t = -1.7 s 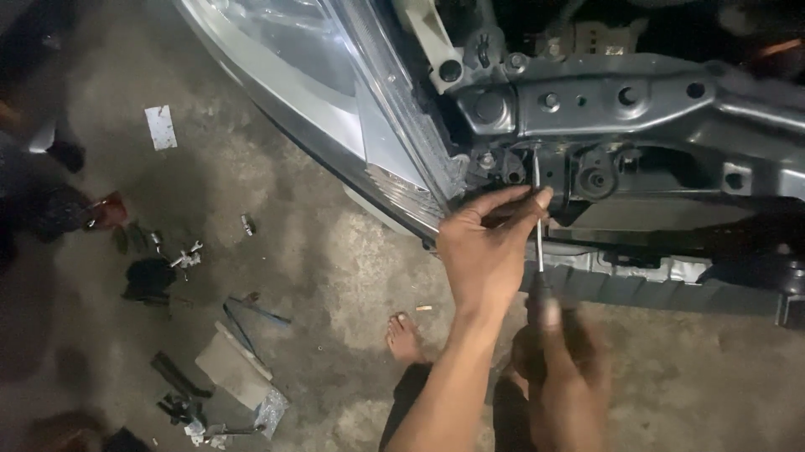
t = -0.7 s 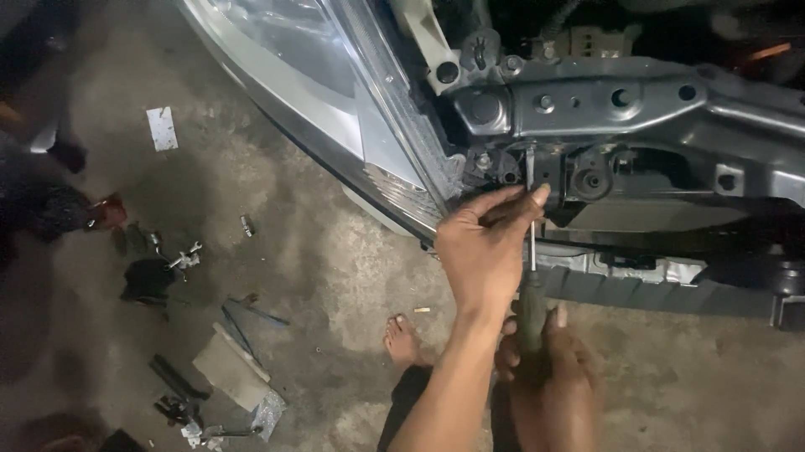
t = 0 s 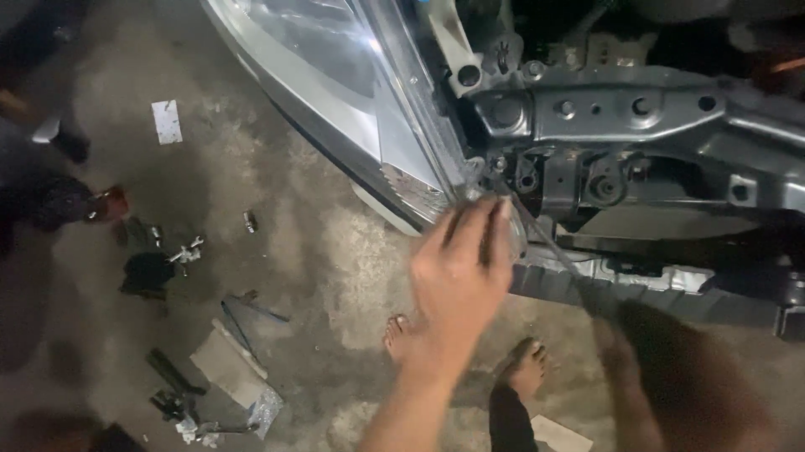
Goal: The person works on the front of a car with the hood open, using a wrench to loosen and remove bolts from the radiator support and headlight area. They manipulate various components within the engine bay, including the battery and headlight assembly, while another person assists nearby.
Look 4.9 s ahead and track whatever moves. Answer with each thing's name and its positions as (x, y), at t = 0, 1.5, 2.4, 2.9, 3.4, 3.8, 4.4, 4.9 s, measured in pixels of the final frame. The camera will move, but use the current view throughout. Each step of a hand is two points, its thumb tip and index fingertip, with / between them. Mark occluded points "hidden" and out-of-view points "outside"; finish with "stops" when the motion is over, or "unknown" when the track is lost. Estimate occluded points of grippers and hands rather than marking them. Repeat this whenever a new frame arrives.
green-handled screwdriver: (582, 279) (571, 215) (541, 148) (539, 124) (540, 121) (549, 136) (556, 113) (570, 150)
left hand: (498, 207)/(496, 197) (498, 179)/(502, 166) (493, 162)/(493, 167) (505, 166)/(496, 168) (496, 168)/(495, 166) (502, 172)/(493, 165) (505, 172)/(499, 167) (505, 189)/(501, 160)
right hand: (590, 313)/(630, 276) (585, 249)/(597, 199) (503, 124)/(578, 96) outside/(646, 132) (571, 69)/outside (567, 80)/(706, 39) (586, 46)/(628, 19) (584, 68)/(694, 121)

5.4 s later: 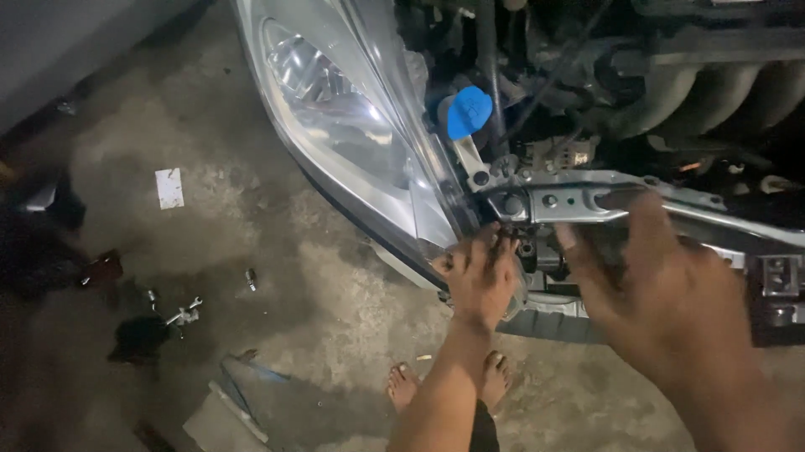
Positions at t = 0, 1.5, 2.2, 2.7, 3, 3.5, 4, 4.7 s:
green-handled screwdriver: (557, 236) (618, 139) (615, 151) (621, 161) (626, 155) (623, 143) (597, 172) (628, 146)
left hand: (510, 239)/(507, 241) (559, 199)/(558, 195) (556, 197)/(552, 194) (560, 198)/(561, 175) (559, 195)/(557, 181) (563, 194)/(558, 183) (551, 198)/(550, 202) (551, 176)/(535, 167)
right hand: (571, 246)/(622, 231) (677, 89)/(688, 23) (683, 101)/(687, 37) (639, 140)/(689, 74) (658, 129)/(689, 64) (673, 129)/(705, 24) (611, 154)/(644, 98) (687, 134)/(736, 84)

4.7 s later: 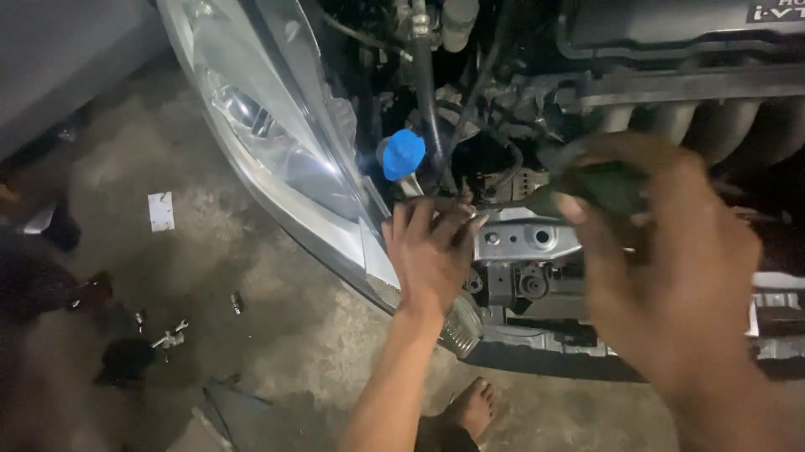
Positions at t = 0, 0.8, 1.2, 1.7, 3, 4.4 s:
green-handled screwdriver: (538, 201) (496, 178) (464, 179) (501, 174) (502, 179) (573, 193)
left hand: (484, 222)/(470, 212) (471, 214)/(467, 212) (468, 212)/(464, 212) (469, 215)/(465, 214) (474, 216)/(470, 217) (494, 212)/(491, 214)
right hand: (565, 201)/(603, 154) (511, 161)/(528, 63) (473, 164)/(463, 87) (484, 174)/(524, 76) (477, 173)/(529, 162) (572, 182)/(605, 192)

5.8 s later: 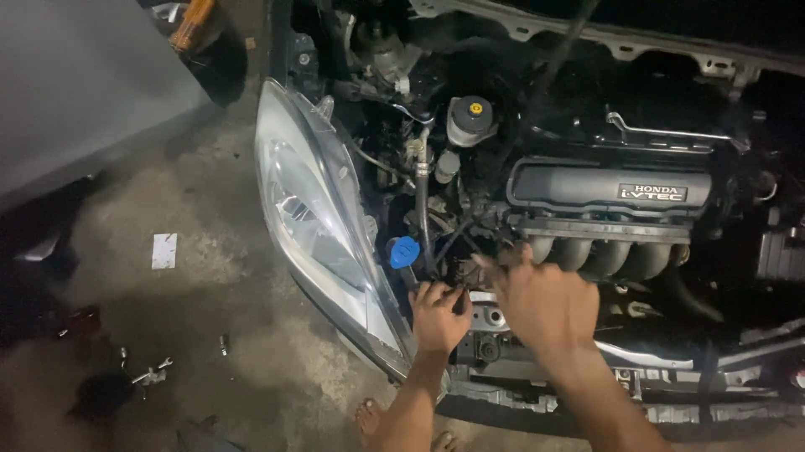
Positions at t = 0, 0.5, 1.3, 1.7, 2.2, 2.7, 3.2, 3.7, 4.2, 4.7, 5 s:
green-handled screwdriver: (502, 261) (505, 283) (523, 244) (513, 170) (502, 165) (494, 164) (490, 148) (500, 149) (500, 153) (498, 157) (504, 153)
left hand: (464, 292)/(462, 293) (465, 294)/(463, 295) (477, 271)/(478, 262) (480, 193)/(476, 191) (475, 199)/(473, 189) (484, 206)/(474, 197) (473, 189)/(475, 186) (475, 190)/(474, 186) (471, 193)/(474, 189) stops
right hand: (495, 277)/(524, 261) (509, 295)/(536, 246) (521, 232)/(537, 227) (512, 156)/(522, 144) (506, 136)/(531, 141) (497, 117)/(515, 120) (492, 132)/(513, 115) (510, 133)/(526, 124) (502, 124)/(528, 122) (507, 137)/(525, 135) (506, 137)/(526, 134)

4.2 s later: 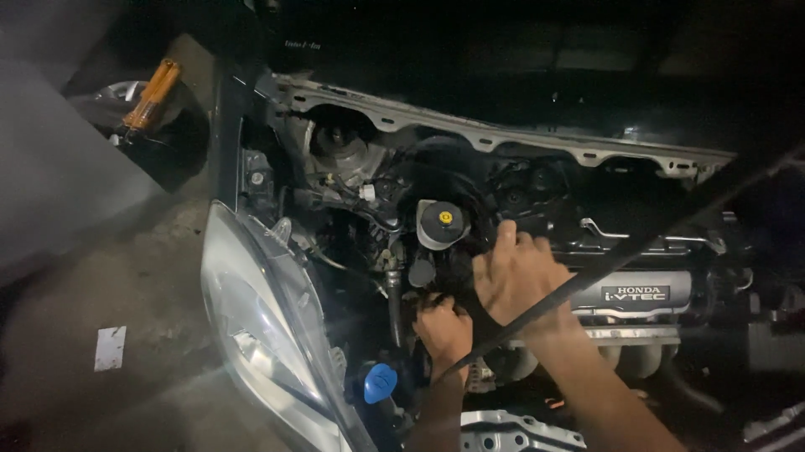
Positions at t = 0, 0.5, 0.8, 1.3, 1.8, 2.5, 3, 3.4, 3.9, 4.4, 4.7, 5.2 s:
green-handled screwdriver: (475, 269) (474, 272) (480, 269) (467, 298) (517, 432) (370, 312) (416, 239) (433, 229) (419, 219) (407, 223) (408, 218) (410, 210)
left hand: (448, 304)/(451, 298) (445, 307)/(451, 300) (450, 308)/(451, 301) (452, 303)/(449, 299) (499, 433)/(489, 432) (359, 295)/(375, 295) (398, 250)/(400, 247) (410, 244)/(404, 247) (404, 242)/(398, 247) (391, 246)/(387, 244) (402, 252)/(400, 252) (403, 256)/(400, 252)
right hand: (477, 254)/(503, 245) (483, 264)/(501, 258) (482, 266)/(503, 259) (463, 296)/(496, 289) (500, 418)/(541, 427) (271, 380)/(315, 336) (389, 224)/(410, 216) (395, 209)/(406, 209) (390, 197)/(397, 207) (391, 184)/(412, 209) (382, 171)/(405, 174) (414, 191)/(434, 197)

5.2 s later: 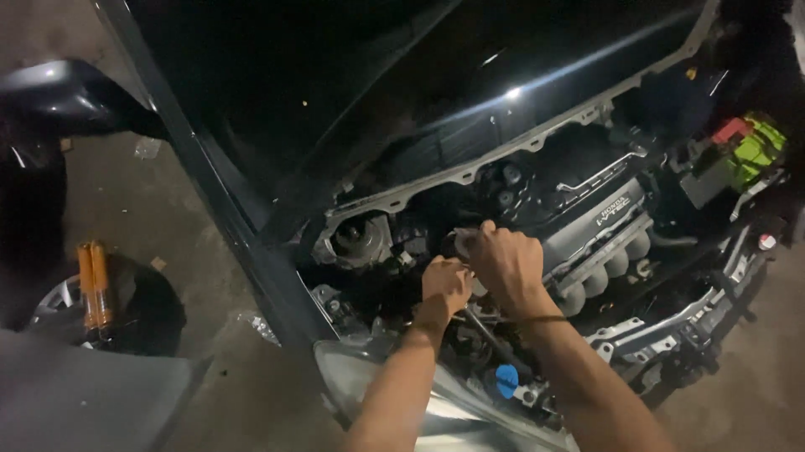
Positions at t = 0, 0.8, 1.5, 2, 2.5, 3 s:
green-handled screwdriver: (465, 251) (476, 251) (478, 253) (474, 250) (486, 262) (424, 248)
left hand: (471, 281)/(464, 280) (471, 276)/(460, 285) (467, 272)/(459, 283) (465, 278)/(456, 265) (465, 277)/(465, 267) (413, 251)/(413, 247)
right hand: (480, 243)/(492, 238) (487, 254)/(496, 223) (481, 259)/(498, 230) (477, 252)/(492, 235) (497, 270)/(500, 239) (434, 250)/(427, 229)

